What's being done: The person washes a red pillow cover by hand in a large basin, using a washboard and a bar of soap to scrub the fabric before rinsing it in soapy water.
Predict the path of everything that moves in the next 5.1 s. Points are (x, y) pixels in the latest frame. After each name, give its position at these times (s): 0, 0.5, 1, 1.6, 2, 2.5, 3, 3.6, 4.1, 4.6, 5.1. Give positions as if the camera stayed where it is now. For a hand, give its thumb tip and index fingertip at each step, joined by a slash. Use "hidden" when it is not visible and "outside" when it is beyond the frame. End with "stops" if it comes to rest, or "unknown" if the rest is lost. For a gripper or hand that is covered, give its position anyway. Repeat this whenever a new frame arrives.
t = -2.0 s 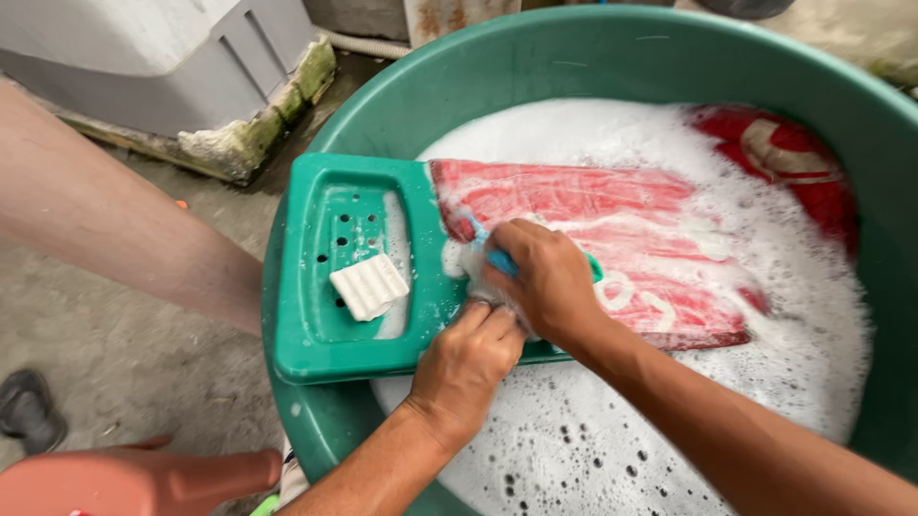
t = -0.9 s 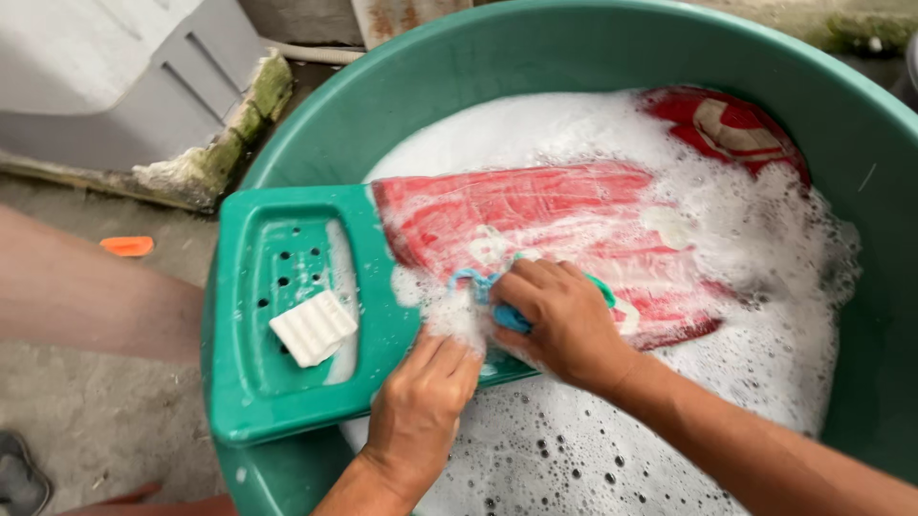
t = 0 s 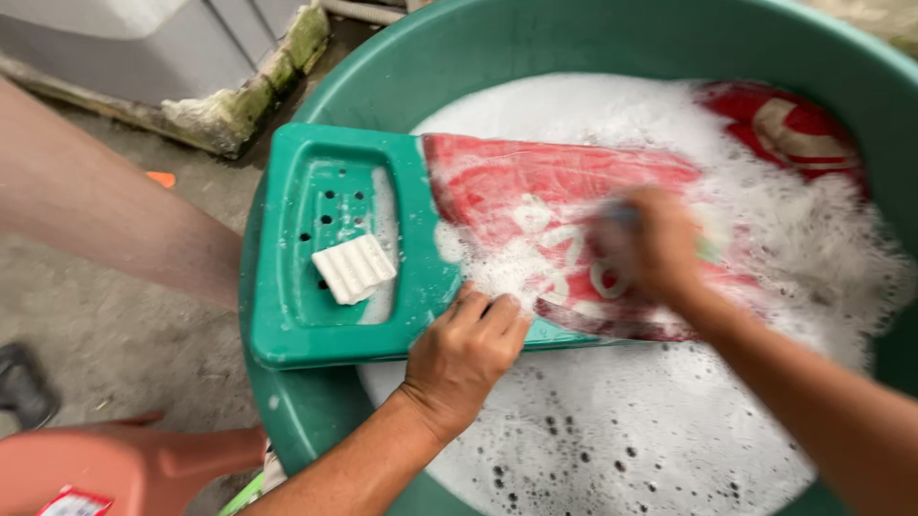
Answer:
red pillow cover with LOVE lettering: (581, 222) (598, 222) (585, 209) (587, 233) (590, 220) (590, 235) (575, 234) (587, 231) (591, 234) (611, 249) (621, 246)
green scrub brush with blue cloth: (638, 236) (493, 214) (568, 263) (701, 268) (624, 289) (673, 316) (683, 275) (726, 235) (735, 260) (788, 333) (792, 343)
left hand: (501, 326)/(511, 329) (508, 326)/(513, 333) (505, 332)/(510, 336) (496, 345)/(507, 343) (499, 344)/(507, 345) (499, 340)/(505, 345) stops
right hand: (619, 206)/(607, 218) (493, 233)/(495, 222) (564, 249)/(575, 239) (677, 230)/(676, 230) (623, 257)/(625, 251) (657, 271)/(674, 263) (672, 236)/(680, 235) (694, 189)/(695, 192) (714, 218)/(738, 225) (782, 268)/(769, 298) (770, 269)/(759, 297)

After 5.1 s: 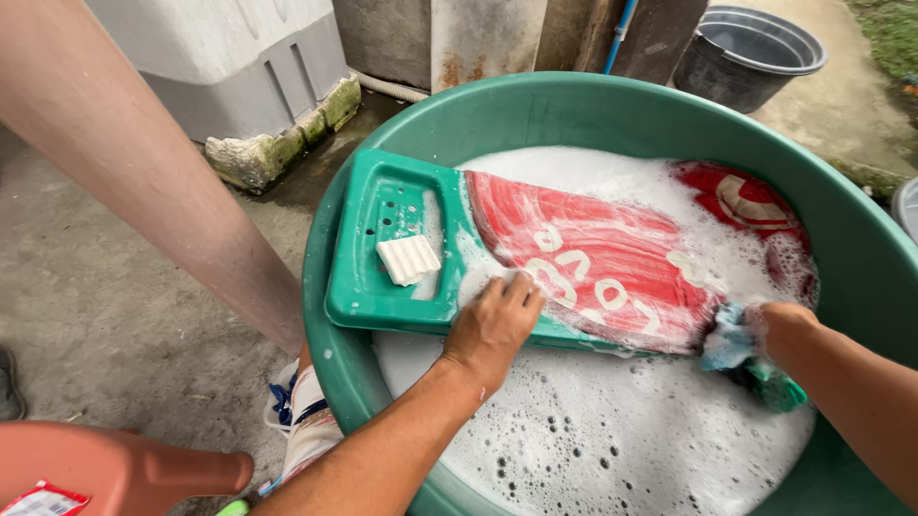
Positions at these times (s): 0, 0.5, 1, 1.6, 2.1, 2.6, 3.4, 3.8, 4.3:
red pillow cover with LOVE lettering: (610, 261) (635, 334) (621, 344) (629, 330) (621, 329) (614, 288) (599, 359) (578, 330) (566, 310)
green plastic washboard: (459, 251) (453, 241) (454, 242) (445, 240) (456, 235) (459, 228) (457, 227) (450, 214) (440, 230)
green scrub brush with blue cloth: (746, 355) (744, 507) (714, 495) outside (788, 445) (747, 455) (524, 494) (627, 486) (729, 388)
left hand: (509, 316)/(529, 299) (479, 316)/(506, 286) (489, 311)/(485, 316) (495, 301)/(502, 297) (445, 256)/(448, 260) (454, 256)/(476, 256) (451, 259)/(464, 272) (427, 252)/(428, 248) (434, 261)/(434, 257)
right hand: (726, 295)/(719, 317) (722, 417)/(712, 444) (711, 416)/(699, 436) (630, 428)/(633, 448) (705, 461)/(683, 350) (676, 400)/(658, 380) (493, 415)/(498, 434) (580, 418)/(587, 398) (686, 337)/(691, 353)

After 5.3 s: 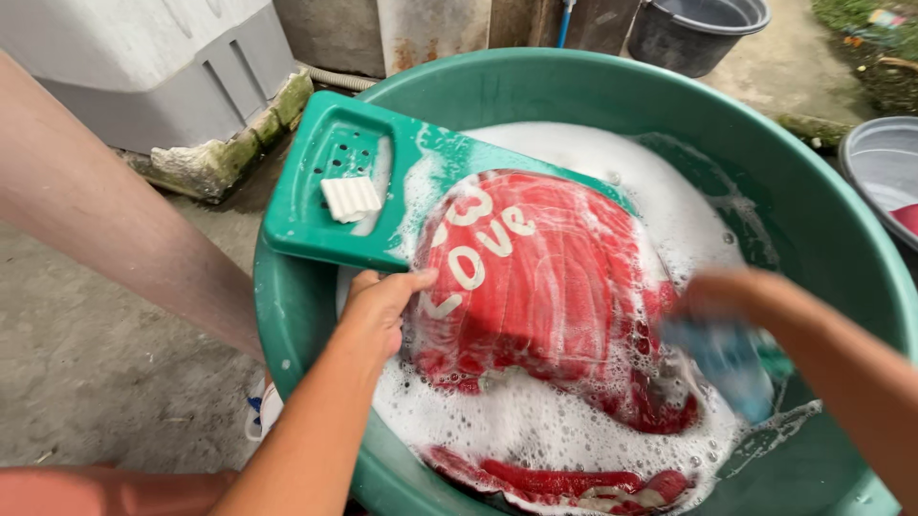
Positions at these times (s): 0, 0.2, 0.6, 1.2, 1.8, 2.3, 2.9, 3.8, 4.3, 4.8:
red pillow cover with LOVE lettering: (545, 294) (552, 304) (549, 279) (573, 261) (558, 276) (566, 266) (577, 257) stops
green plastic washboard: (423, 201) (425, 197) (427, 214) (428, 210) (418, 218) (420, 217) (429, 212) (428, 217) (425, 219) (418, 216)
green scrub brush with blue cloth: (732, 361) (558, 246) (583, 216) (485, 226) (480, 207) (480, 217) (472, 211) (525, 259) (536, 248) (523, 252)
left hand: (432, 272)/(423, 260) (443, 256)/(417, 254) (449, 275)/(424, 274) (458, 267)/(427, 265) (452, 276)/(424, 286) (458, 275)/(432, 273) (463, 275)/(441, 280) (462, 285)/(437, 286) (462, 287)/(434, 292) (459, 287)/(424, 293)
right hand: (649, 312)/(665, 325) (543, 184)/(562, 185) (557, 201)/(557, 190) (500, 207)/(498, 197) (486, 199)/(491, 186) (477, 222)/(473, 195) (485, 205)/(492, 194) (531, 248)/(530, 240) (516, 246)/(534, 224) (519, 258)/(520, 243)

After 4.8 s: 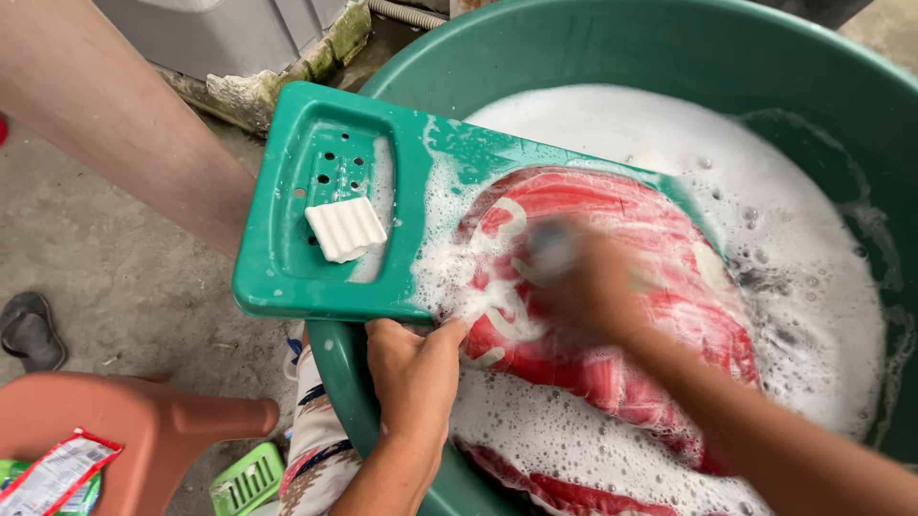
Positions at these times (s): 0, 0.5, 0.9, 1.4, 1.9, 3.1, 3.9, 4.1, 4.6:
red pillow cover with LOVE lettering: (631, 308) (615, 302) (611, 313) (601, 323) (603, 315) (609, 301) (634, 304) (608, 311) (613, 306)
green scrub brush with blue cloth: (562, 261) (487, 281) (506, 260) (614, 269) (622, 288) (708, 298) (535, 267) (671, 215) (707, 263)
right hand: (556, 269)/(561, 249) (473, 281)/(467, 260) (532, 210)/(511, 196) (624, 226)/(603, 244) (630, 249)/(624, 252) (694, 268)/(710, 243) (571, 236)/(561, 216) (651, 177)/(657, 171) (690, 234)/(699, 227)

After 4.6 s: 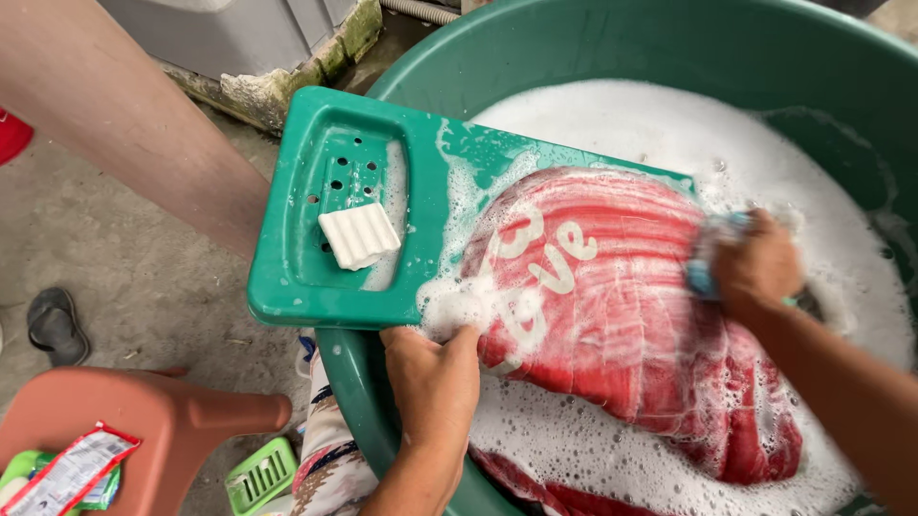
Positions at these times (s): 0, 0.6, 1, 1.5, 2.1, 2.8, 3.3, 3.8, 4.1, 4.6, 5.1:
red pillow cover with LOVE lettering: (624, 308) (639, 301) (610, 305) (606, 305) (617, 316) (619, 302) (629, 304) (641, 303) (602, 302) (611, 312) (612, 328)
green scrub brush with blue cloth: (721, 258) (555, 308) (733, 312) (721, 285) (588, 229) (719, 224) (510, 263) (549, 250) (742, 289) (673, 241) (573, 187)
left hand: (467, 324)/(424, 308) (457, 330)/(431, 326) (457, 327)/(419, 316) (454, 327)/(421, 316) (448, 332)/(420, 317) (454, 325)/(419, 310) (451, 334)/(421, 316) (459, 328)/(424, 308) (457, 327)/(423, 317) (460, 333)/(423, 303) (450, 349)/(423, 312)
right hand: (703, 228)/(713, 221) (599, 301)/(598, 280) (707, 274)/(708, 271) (686, 248)/(696, 241) (568, 222)/(565, 202) (703, 208)/(721, 200) (521, 228)/(515, 213) (566, 228)/(576, 218) (726, 256)/(724, 254) (655, 203)/(660, 201) (536, 181)/(523, 161)

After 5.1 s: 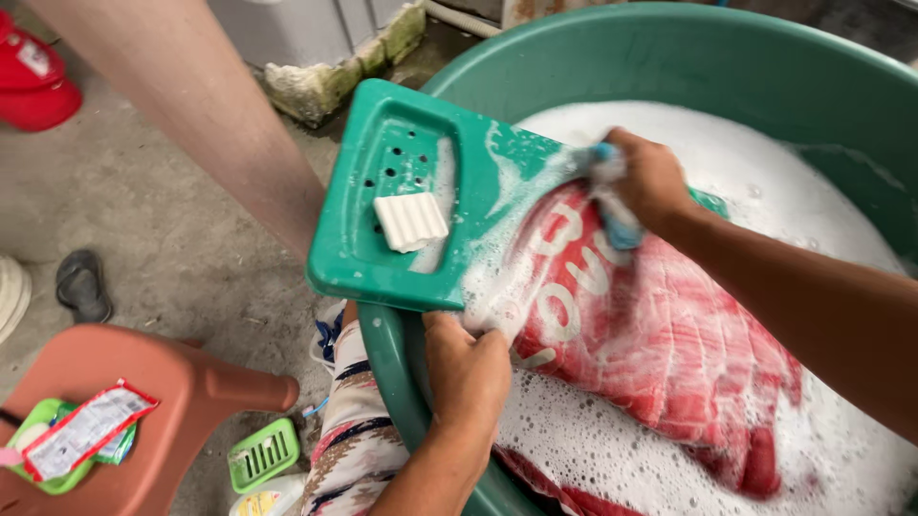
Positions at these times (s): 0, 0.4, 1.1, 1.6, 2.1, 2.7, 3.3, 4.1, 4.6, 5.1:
red pillow cover with LOVE lettering: (653, 330) (647, 312) (684, 305) (678, 235) (662, 291) (640, 274) (635, 286) (651, 293) (658, 291) (665, 283)
green plastic washboard: (488, 222) (479, 220) (478, 195) stops
green scrub brush with blue cloth: (620, 193) (681, 219) (856, 320) (912, 221) (667, 228) (551, 248) (585, 189) (617, 256) (600, 257) (557, 224)
left hand: (490, 334)/(464, 296) (488, 330)/(461, 304) (560, 321)/(562, 284) (567, 151)/(562, 140) (519, 278)/(517, 246) (508, 286)/(507, 269) (512, 294)/(508, 288) (516, 283)/(519, 268) (513, 285)/(517, 266) (522, 286)/(520, 272)
right hand: (583, 184)/(572, 164) (678, 194)/(678, 186) (816, 287)/(813, 288) (888, 168)/(877, 191) (647, 223)/(643, 219) (518, 245)/(526, 222) (567, 165)/(572, 146) (614, 247)/(610, 224) (623, 236)/(622, 229) (584, 216)/(583, 201)

